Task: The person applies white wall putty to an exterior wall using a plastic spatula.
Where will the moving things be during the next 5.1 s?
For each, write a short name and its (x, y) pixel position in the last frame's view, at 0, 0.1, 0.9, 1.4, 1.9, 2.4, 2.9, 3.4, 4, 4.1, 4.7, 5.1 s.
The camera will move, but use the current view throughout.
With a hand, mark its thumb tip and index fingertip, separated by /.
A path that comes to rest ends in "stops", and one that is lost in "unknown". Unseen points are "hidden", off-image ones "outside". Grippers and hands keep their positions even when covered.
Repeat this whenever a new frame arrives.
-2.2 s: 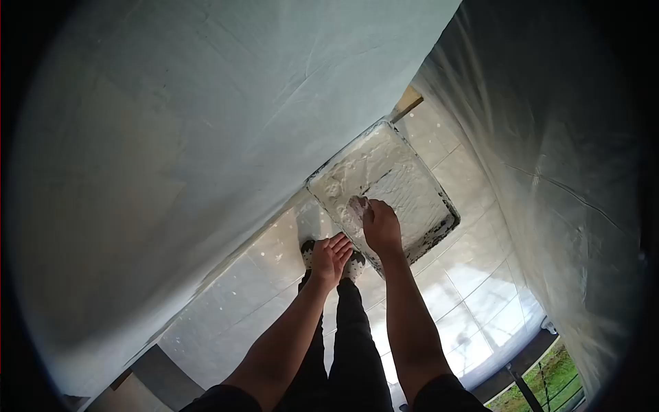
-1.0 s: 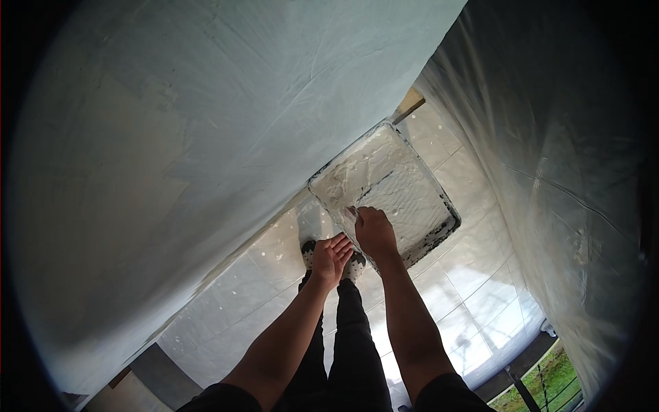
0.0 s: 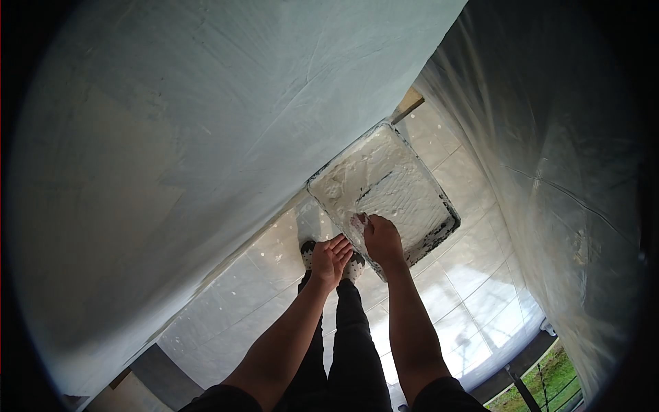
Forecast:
red plastic putty spatula: (359, 224) (358, 223) (354, 222) (364, 222) (391, 251) hidden hidden hidden hidden hidden hidden hidden
left hand: (327, 240)/(345, 235) (328, 239)/(345, 235) (327, 240)/(344, 236) (327, 240)/(344, 236) (297, 270)/(321, 255) unknown
right hand: (368, 223)/(370, 226) (368, 223)/(369, 225) (364, 224)/(365, 220) (372, 218)/(374, 216) (411, 251)/(397, 233) unknown

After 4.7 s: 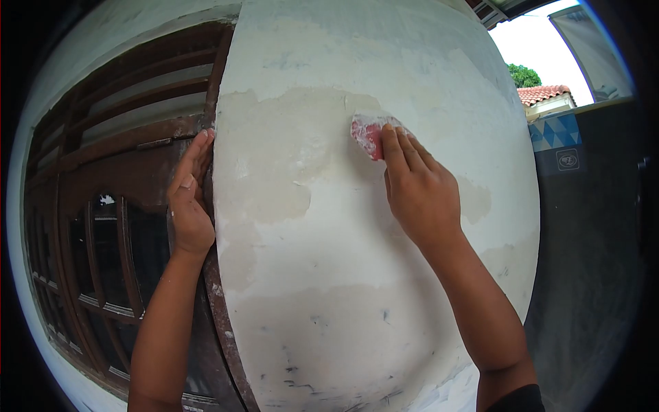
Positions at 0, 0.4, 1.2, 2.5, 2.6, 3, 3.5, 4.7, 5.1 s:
red plastic putty spatula: (374, 135) (365, 141) (368, 154) (363, 167) (391, 144) (380, 121) (363, 127) (375, 119) (412, 94)
right hand: (394, 159)/(390, 129) (385, 173)/(374, 141) (389, 183)/(383, 151) (389, 195)/(382, 162) (414, 166)/(413, 145) (401, 111)/(393, 100) (391, 151)/(379, 123) (398, 116)/(395, 105) (432, 99)/(426, 92)

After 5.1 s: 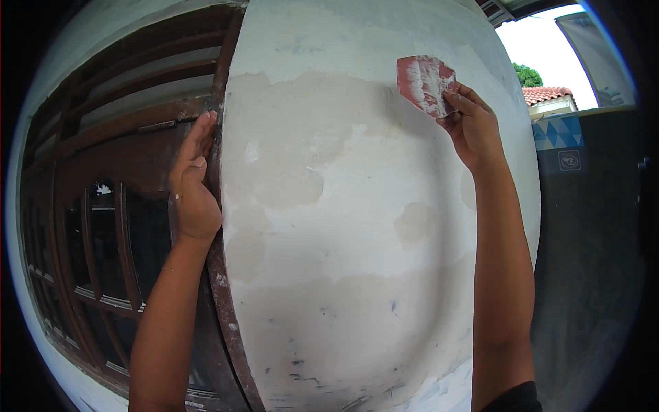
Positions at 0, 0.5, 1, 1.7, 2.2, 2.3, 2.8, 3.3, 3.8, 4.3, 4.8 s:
red plastic putty spatula: (426, 85) (411, 108) (419, 102) (390, 105) (399, 106) (419, 111) (434, 108) (424, 102) (417, 113) (422, 114) (436, 108)
right hand: (447, 91)/(440, 84) (429, 104)/(428, 99) (440, 102)/(436, 98) (413, 102)/(415, 98) (416, 104)/(420, 100) (434, 110)/(435, 107) (448, 107)/(449, 107) (440, 99)/(440, 101) (433, 109)/(433, 108) (437, 112)/(439, 112) (448, 105)/(448, 105)

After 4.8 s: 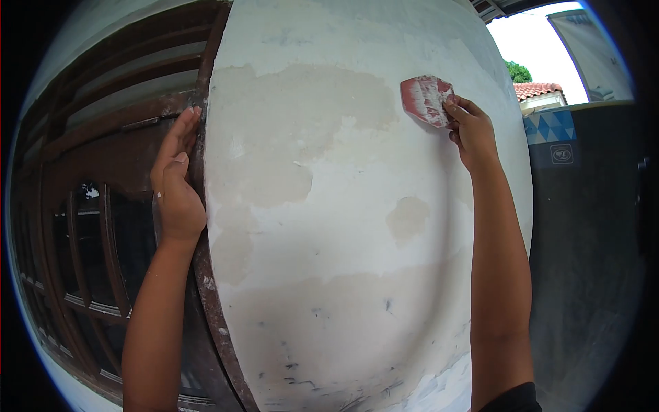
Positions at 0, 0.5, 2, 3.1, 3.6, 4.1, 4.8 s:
red plastic putty spatula: (427, 101) (412, 97) (420, 119) (364, 76) (365, 71) (392, 82) (378, 75)
right hand: (440, 98)/(440, 98) (426, 95)/(427, 96) (434, 117)/(434, 118) (380, 73)/(383, 74) (382, 70)/(386, 70) (408, 80)/(411, 83) (401, 75)/(403, 77)

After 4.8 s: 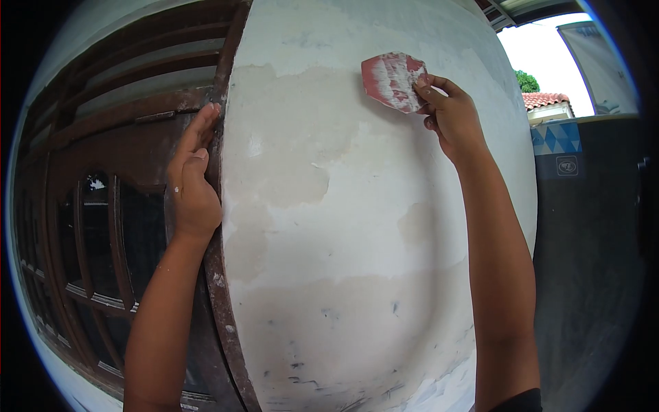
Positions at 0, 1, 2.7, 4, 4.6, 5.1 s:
red plastic putty spatula: (394, 82) (394, 86) (425, 111) (420, 113) (411, 115) (385, 99)
right hand: (418, 83)/(418, 85) (417, 87)/(418, 90) (438, 111)/(440, 112) (441, 115)/(442, 116) (430, 115)/(432, 117) (407, 99)/(412, 100)

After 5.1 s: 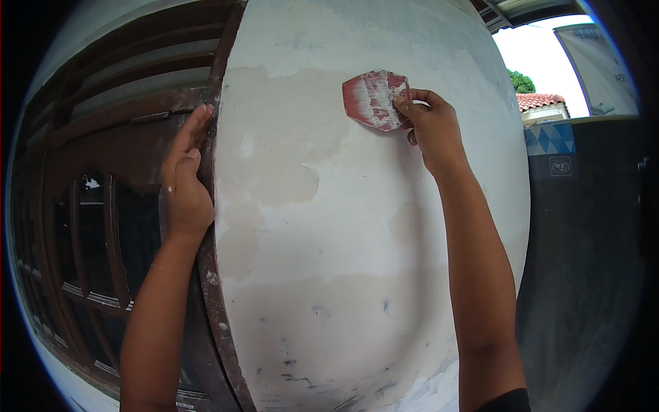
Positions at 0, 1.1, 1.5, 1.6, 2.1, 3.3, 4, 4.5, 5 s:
red plastic putty spatula: (376, 100) (424, 115) (416, 108) (427, 110) (434, 131) outside outside outside outside
left hand: (194, 154)/(206, 109) (192, 154)/(206, 110) (193, 154)/(206, 109) (193, 155)/(206, 110) (193, 154)/(206, 110) outside outside outside outside
right hand: (398, 100)/(403, 100) (437, 116)/(439, 118) (432, 110)/(433, 113) (441, 112)/(440, 115) (448, 134)/(449, 135) outside outside outside outside

